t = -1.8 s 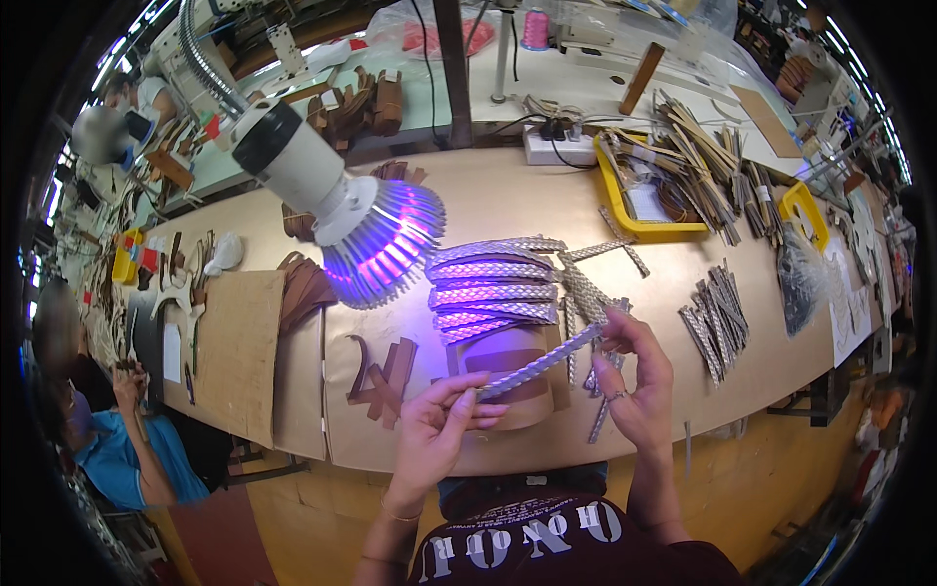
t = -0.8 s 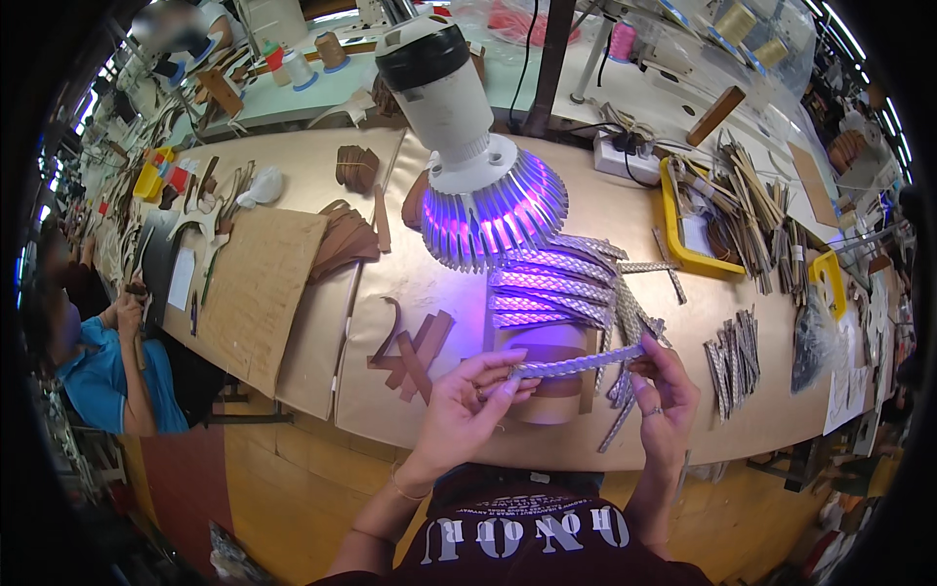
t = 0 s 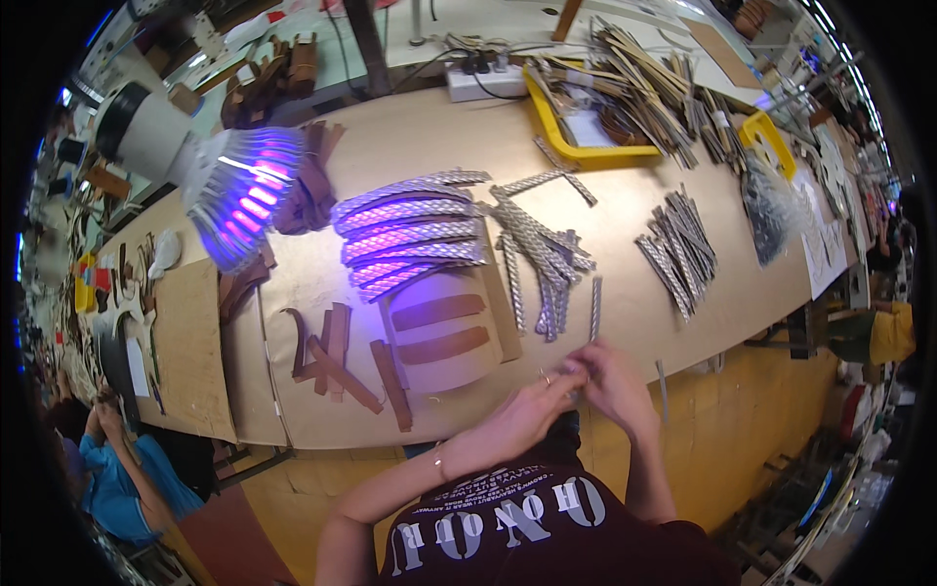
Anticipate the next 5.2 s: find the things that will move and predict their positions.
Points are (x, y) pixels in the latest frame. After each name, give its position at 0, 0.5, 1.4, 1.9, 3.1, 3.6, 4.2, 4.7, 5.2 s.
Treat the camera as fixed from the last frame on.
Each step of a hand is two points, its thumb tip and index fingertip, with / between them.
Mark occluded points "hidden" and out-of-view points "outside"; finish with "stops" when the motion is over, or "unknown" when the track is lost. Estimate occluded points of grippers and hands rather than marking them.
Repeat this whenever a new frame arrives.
silver braided strip: (553, 378) (531, 386) (520, 389) (520, 387) (520, 389) (522, 389) (521, 389) (522, 385) (542, 369)
left hand: (571, 404)/(584, 384) (542, 421)/(549, 395) (554, 423)/(558, 385) (554, 412)/(559, 382) (552, 408)/(559, 384) (553, 407)/(558, 384) (551, 407)/(560, 385) (556, 407)/(562, 378) (533, 417)/(518, 376)
right hand: (573, 370)/(572, 361) (580, 379)/(585, 372) (574, 377)/(581, 373) (577, 372)/(582, 369) (574, 382)/(588, 370) (566, 390)/(574, 389) (574, 378)/(582, 378) (580, 386)/(577, 367) (596, 381)/(595, 360)

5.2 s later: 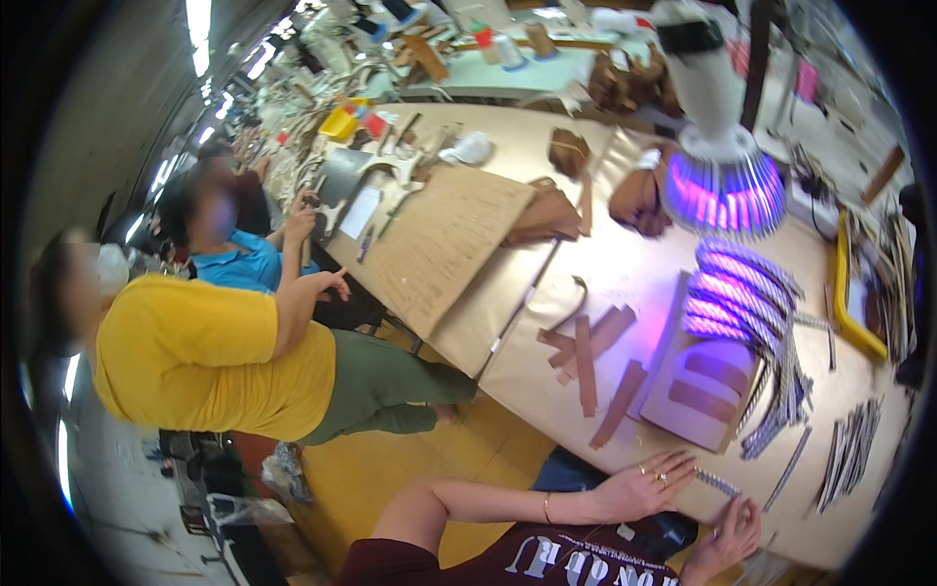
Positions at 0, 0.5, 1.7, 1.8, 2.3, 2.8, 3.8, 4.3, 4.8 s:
silver braided strip: (706, 476) (709, 482) (736, 391) (733, 387) (707, 391) (706, 384) (703, 380) (703, 379) (710, 378)
left hand: (668, 508)/(691, 468) (670, 490)/(693, 475) (661, 368)/(668, 353) (668, 372)/(673, 357) (683, 384)/(687, 370) (674, 379)/(676, 348) (664, 378)/(671, 344) (669, 381)/(674, 344) (675, 380)/(670, 338)
right hand: (725, 516)/(740, 499) (730, 477)/(743, 463) (750, 396)/(754, 398) (748, 393)/(754, 396) (717, 390)/(730, 397) (713, 383)/(728, 394) (707, 382)/(726, 391) (706, 380)/(724, 392) (719, 374)/(718, 392)

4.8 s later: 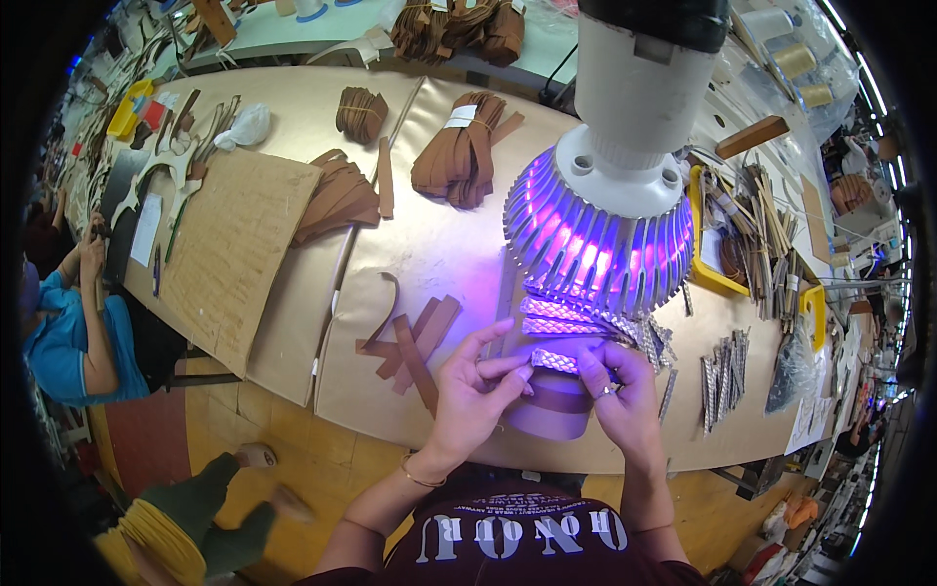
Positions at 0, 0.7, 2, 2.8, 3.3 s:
silver braided strip: (565, 362) (559, 365) (568, 369) (531, 367) (528, 366)
left hand: (525, 371)/(508, 323) (522, 374)/(507, 322) (549, 408)/(553, 374) (518, 410)/(524, 375) (503, 406)/(516, 372)
right hand: (575, 359)/(576, 373) (566, 364)/(581, 374) (613, 366)/(624, 378) (581, 361)/(581, 375) (582, 351)/(573, 368)

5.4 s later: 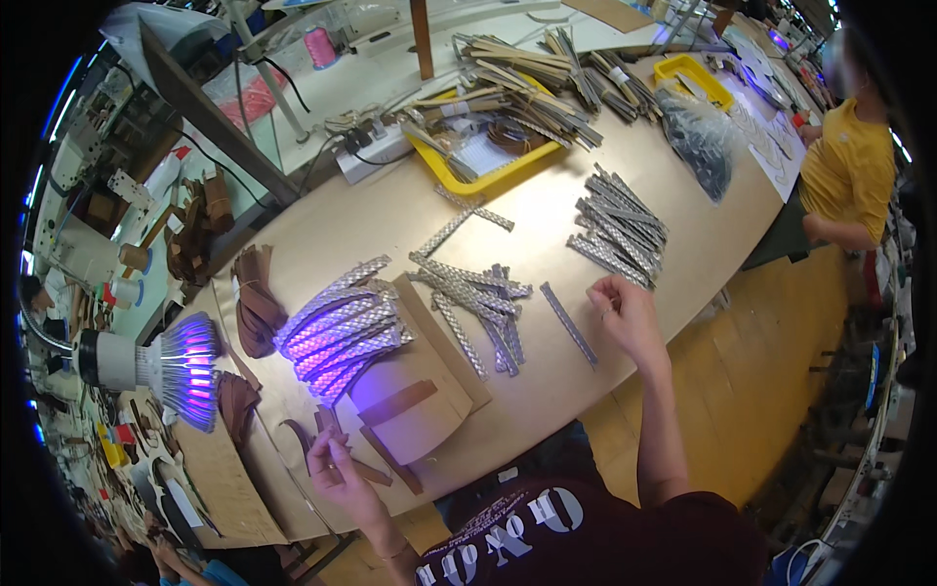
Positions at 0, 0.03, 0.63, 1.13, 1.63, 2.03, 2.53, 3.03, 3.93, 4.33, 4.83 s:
silver braided strip: (568, 322) (568, 322) (564, 318) (369, 381) (386, 393) (407, 410) (399, 410) (395, 408) (390, 406) (393, 406) (396, 398)
left hand: (334, 442)/(334, 432) (332, 444)/(332, 433) (343, 451)/(342, 440) (362, 411)/(341, 391) (376, 408)/(364, 394) (404, 412)/(387, 401) (386, 426)/(368, 404) (385, 427)/(365, 401) (387, 427)/(363, 401) (381, 419)/(365, 399) (381, 409)/(374, 412)
right hand: (589, 295)/(596, 291) (589, 296)/(595, 292) (555, 329)/(560, 313) (408, 378)/(376, 364) (407, 390)/(389, 372) (400, 410)/(403, 397) (402, 408)/(407, 397) (396, 409)/(402, 399) (390, 405)/(401, 397) (387, 406)/(396, 397) (399, 398)/(395, 351)

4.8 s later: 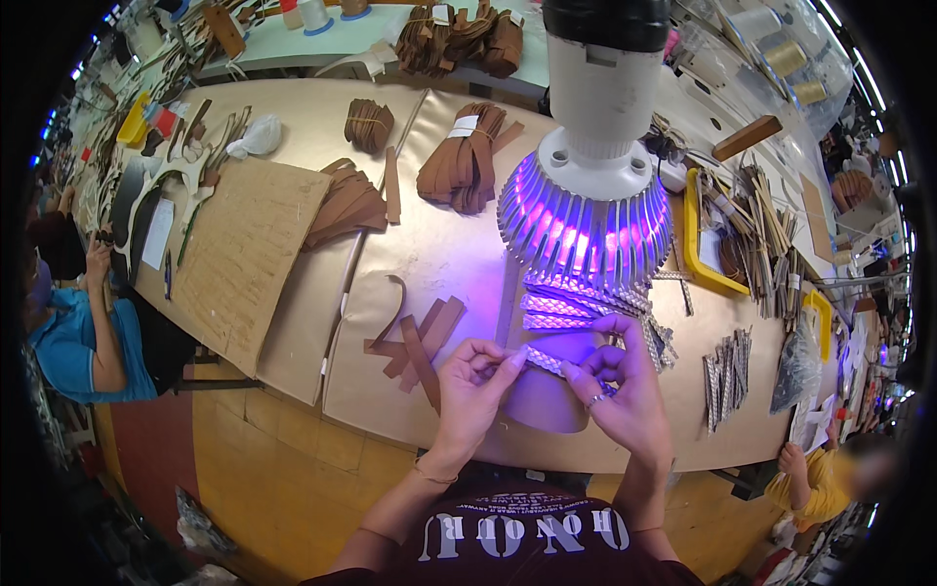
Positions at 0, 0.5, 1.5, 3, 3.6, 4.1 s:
silver braided strip: (562, 368) (565, 369) (560, 376) (538, 378) (522, 389) (542, 383)
brown leather strip: (558, 368) (558, 368) (558, 368) (539, 371) (524, 384) (544, 376)
left hand: (516, 358)/(504, 354) (533, 377)/(528, 359) (524, 400)/(539, 382) (496, 412)/(533, 381) (489, 413)/(512, 391) (527, 432)/(530, 384)
right hand: (568, 370)/(594, 332) (565, 367)/(593, 333) (600, 380)/(604, 393) (576, 384)/(573, 391) (571, 405)/(578, 402) (578, 391)/(574, 395)

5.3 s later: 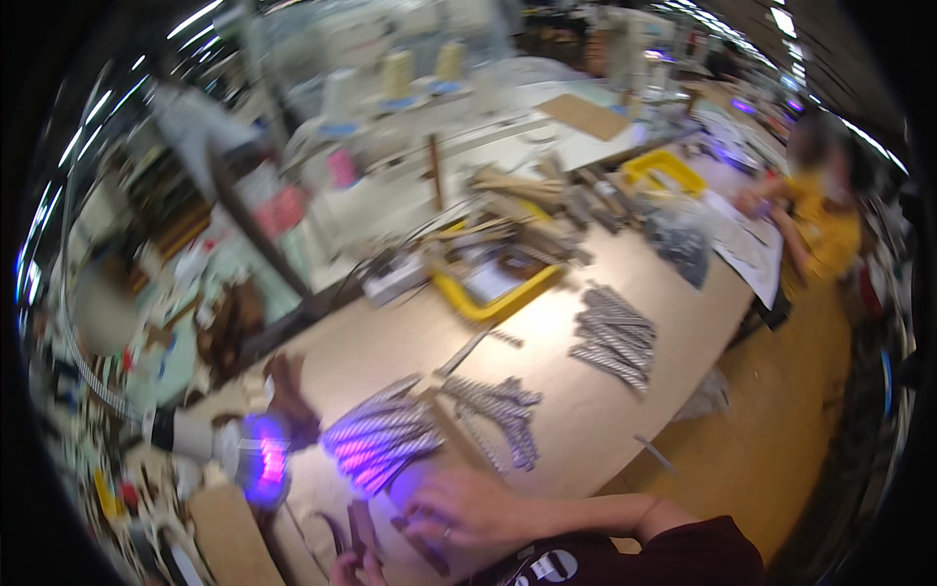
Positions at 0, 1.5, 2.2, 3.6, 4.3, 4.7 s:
brown leather strip: (422, 545) (519, 447) (502, 488) (502, 476) stops
left hand: (366, 552)/(359, 551) (451, 528)/(446, 518) (494, 541)/(494, 533) (500, 523)/(500, 518) (506, 515)/(507, 510) (499, 519)/(501, 514)
right hand: (416, 528)/(419, 509) (530, 427)/(533, 448) (528, 465)/(533, 467) (535, 458)/(540, 457) stops

